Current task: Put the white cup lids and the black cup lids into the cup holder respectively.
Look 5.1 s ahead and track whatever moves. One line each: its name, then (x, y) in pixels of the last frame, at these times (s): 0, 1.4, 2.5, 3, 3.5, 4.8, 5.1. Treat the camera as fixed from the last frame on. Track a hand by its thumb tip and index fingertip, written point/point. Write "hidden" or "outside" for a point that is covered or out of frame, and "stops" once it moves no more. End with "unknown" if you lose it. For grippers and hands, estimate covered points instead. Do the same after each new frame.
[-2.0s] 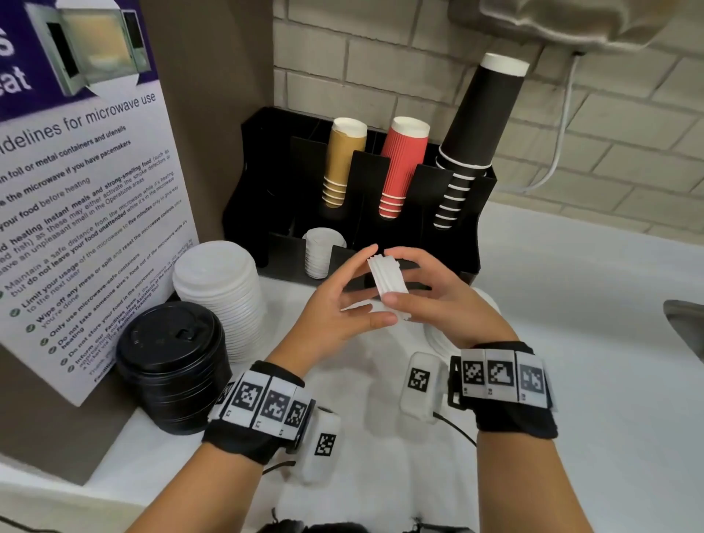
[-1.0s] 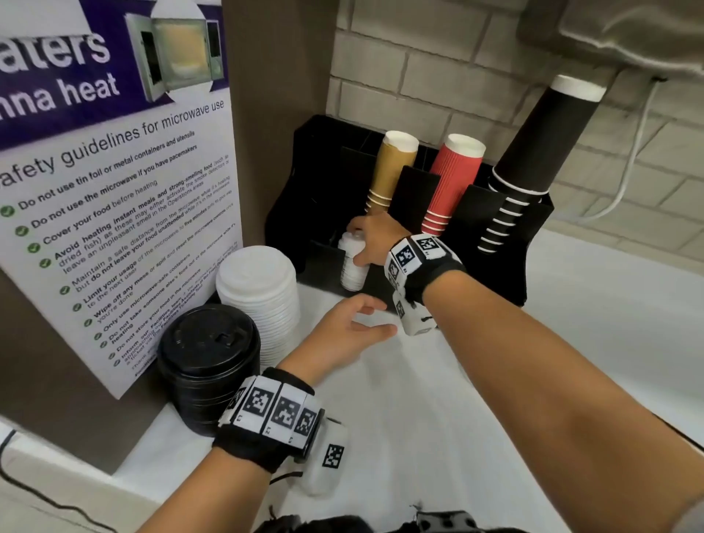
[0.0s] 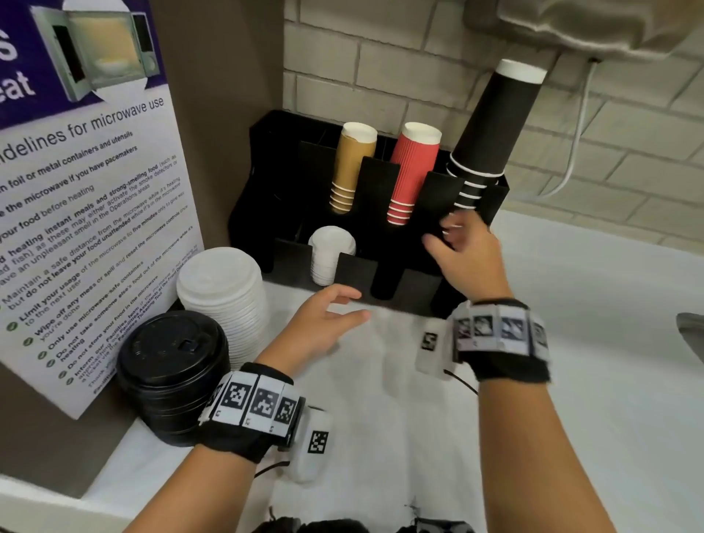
small stack of white lids: hidden (383, 298) (338, 206) (318, 235) (330, 234) stops
left hand: (367, 308)/(366, 293) (399, 328)/(377, 254) (371, 316)/(360, 285) (366, 320)/(359, 294) (359, 307)/(355, 286) (405, 333)/(380, 266) (393, 326)/(374, 265)
right hand: (419, 237)/(434, 224) (378, 305)/(374, 257) (333, 233)/(339, 185) (329, 260)/(315, 213) (397, 226)/(402, 203) (370, 314)/(380, 267) (372, 311)/(372, 265)

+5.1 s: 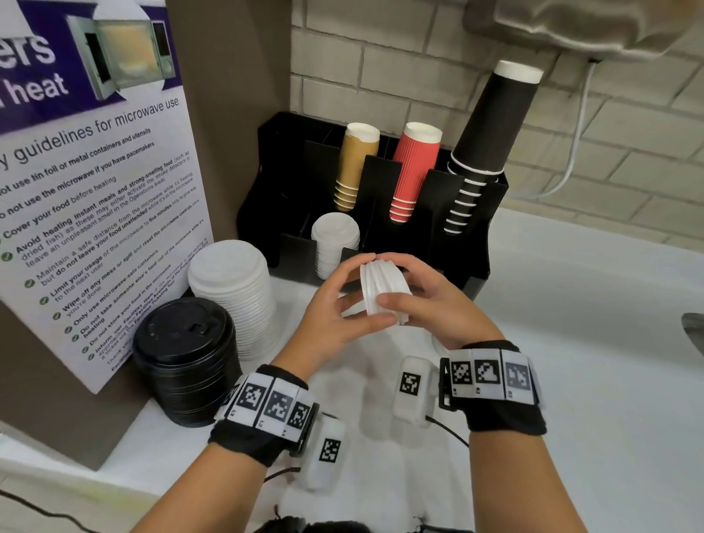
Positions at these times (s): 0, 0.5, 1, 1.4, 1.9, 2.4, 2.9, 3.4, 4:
small stack of white lids: (384, 288) (382, 286) (368, 243) (321, 213) (323, 222) (338, 217) stops
small stack of white lids: hidden hidden hidden hidden hidden hidden (449, 330) (405, 298) (387, 286)
left hand: (393, 316)/(376, 257) (401, 328)/(378, 258) (376, 297)/(343, 238) (358, 298)/(352, 273) (356, 295)/(351, 273) (363, 294)/(361, 271) (373, 301)/(371, 279) (417, 336)/(399, 265) (404, 326)/(381, 257)
right hand: (373, 300)/(374, 257) (369, 312)/(374, 266) (355, 262)/(363, 219) (329, 235)/(315, 187) (329, 246)/(323, 195) (478, 253)/(483, 244) (439, 349)/(459, 316) (383, 310)/(387, 269) (374, 310)/(378, 265)

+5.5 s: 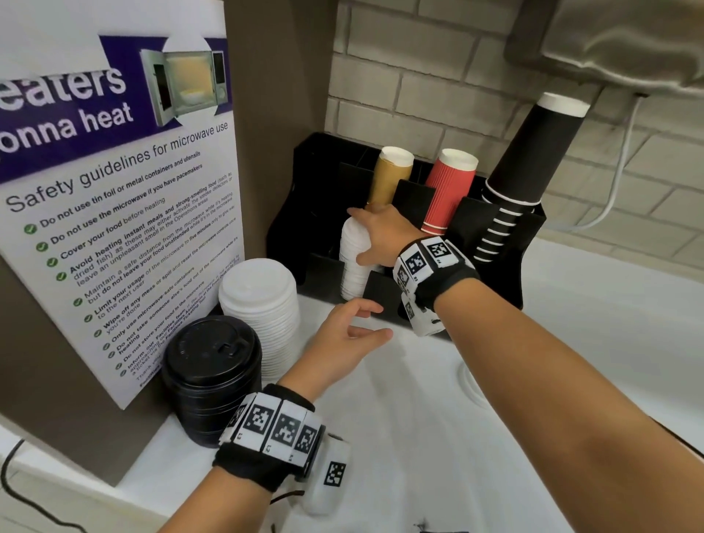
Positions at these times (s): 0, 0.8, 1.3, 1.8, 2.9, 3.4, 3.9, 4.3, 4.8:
small stack of white lids: (355, 234) (370, 233) (370, 233) (370, 233) hidden hidden hidden hidden hidden
small stack of white lids: hidden hidden (470, 379) (416, 325) (359, 216) (357, 223) (364, 223) stops
tall stack of black lids: (212, 377) (212, 377) (212, 377) (212, 377) (212, 377) (212, 377) (227, 378) (238, 380) (280, 389)
left hand: (390, 330)/(385, 306) (384, 324)/(381, 304) (401, 334)/(399, 313) (426, 369)/(410, 294) (388, 325)/(383, 301) (397, 325)/(394, 304) (325, 317)/(310, 293) (242, 386)/(237, 306) (268, 417)/(287, 346)
right hand: (359, 259)/(353, 206) (438, 262)/(442, 269) (467, 409)/(468, 359) (408, 357)/(401, 304) (357, 231)/(344, 198) (355, 247)/(342, 202) (319, 389)/(313, 354) (242, 442)/(248, 379) (259, 450)/(261, 369)

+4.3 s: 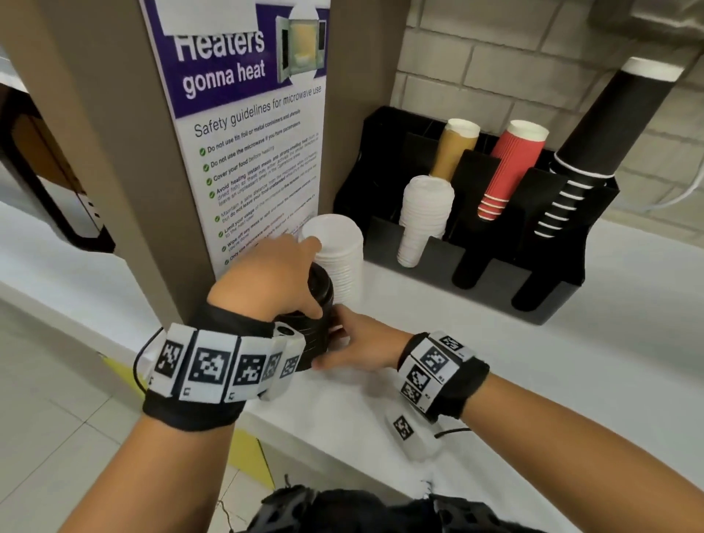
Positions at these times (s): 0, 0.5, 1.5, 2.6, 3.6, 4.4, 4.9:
tall stack of black lids: (315, 313) (350, 323) (414, 269) (431, 259) stops
small stack of black lids: hidden hidden hidden hidden hidden (413, 248) (425, 230)
left hand: (320, 316)/(315, 252) (341, 343)/(357, 290) (406, 218)/(423, 210) (469, 255)/(441, 169) (426, 247)/(428, 217) (385, 230)/(392, 204) (401, 240)/(396, 200)
right hand: (315, 366)/(318, 320) (329, 373)/(330, 311) (422, 275)/(427, 218) (446, 238)/(438, 180) (467, 284)/(473, 252) (395, 276)/(414, 233) (408, 251)/(428, 213)

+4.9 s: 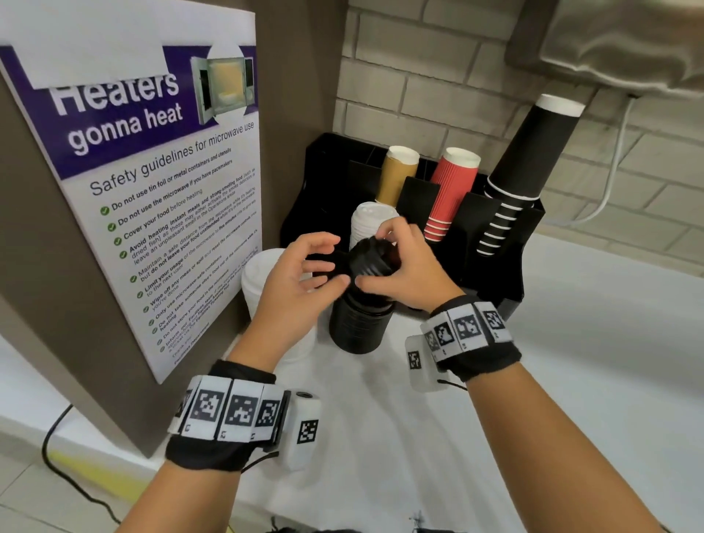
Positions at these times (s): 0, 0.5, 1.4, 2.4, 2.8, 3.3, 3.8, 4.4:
small stack of black lids: (372, 262) (394, 285) (443, 238) (416, 284) hidden hidden hidden hidden
small stack of black lids: hidden hidden hidden hidden (362, 288) (372, 275) (390, 280) (395, 283)
left hand: (347, 276)/(339, 237) (402, 323)/(382, 240) (364, 260)/(353, 229) (342, 263)/(344, 247) (339, 255)/(339, 237) (345, 266)/(343, 245) (396, 312)/(372, 236) (394, 311)/(385, 241)
right hand: (357, 283)/(374, 244) (395, 295)/(391, 242) (427, 246)/(453, 210) (412, 298)/(411, 256) (341, 307)/(364, 271) (354, 293)/(379, 254) (386, 270)/(384, 238) (390, 288)/(394, 243)

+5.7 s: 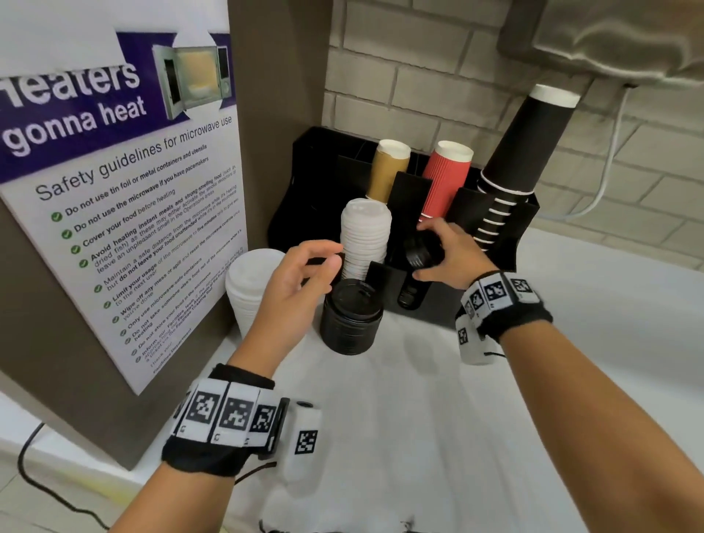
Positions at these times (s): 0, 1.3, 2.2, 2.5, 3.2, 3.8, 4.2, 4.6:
tall stack of black lids: (351, 316) (351, 316) (351, 316) (351, 316) (351, 316) (351, 316) (351, 316) (343, 337)
small stack of black lids: (424, 249) (415, 273) hidden hidden hidden hidden hidden hidden
small stack of black lids: hidden (347, 297) (389, 289) (388, 286) (432, 239) (413, 264) stops
left hand: (334, 257)/(345, 246) (337, 269)/(342, 250) (391, 328)/(375, 246) (394, 328)/(378, 243) (359, 293)/(355, 260) (351, 297)/(349, 265) (342, 287)/(340, 259) (339, 287)/(339, 262)
right hand: (416, 275)/(420, 230) (330, 327)/(350, 284) (385, 299)/(383, 253) (382, 312)/(386, 254) (416, 257)/(433, 217) (410, 295)/(405, 248) (371, 269)/(379, 251) (324, 328)/(347, 291)

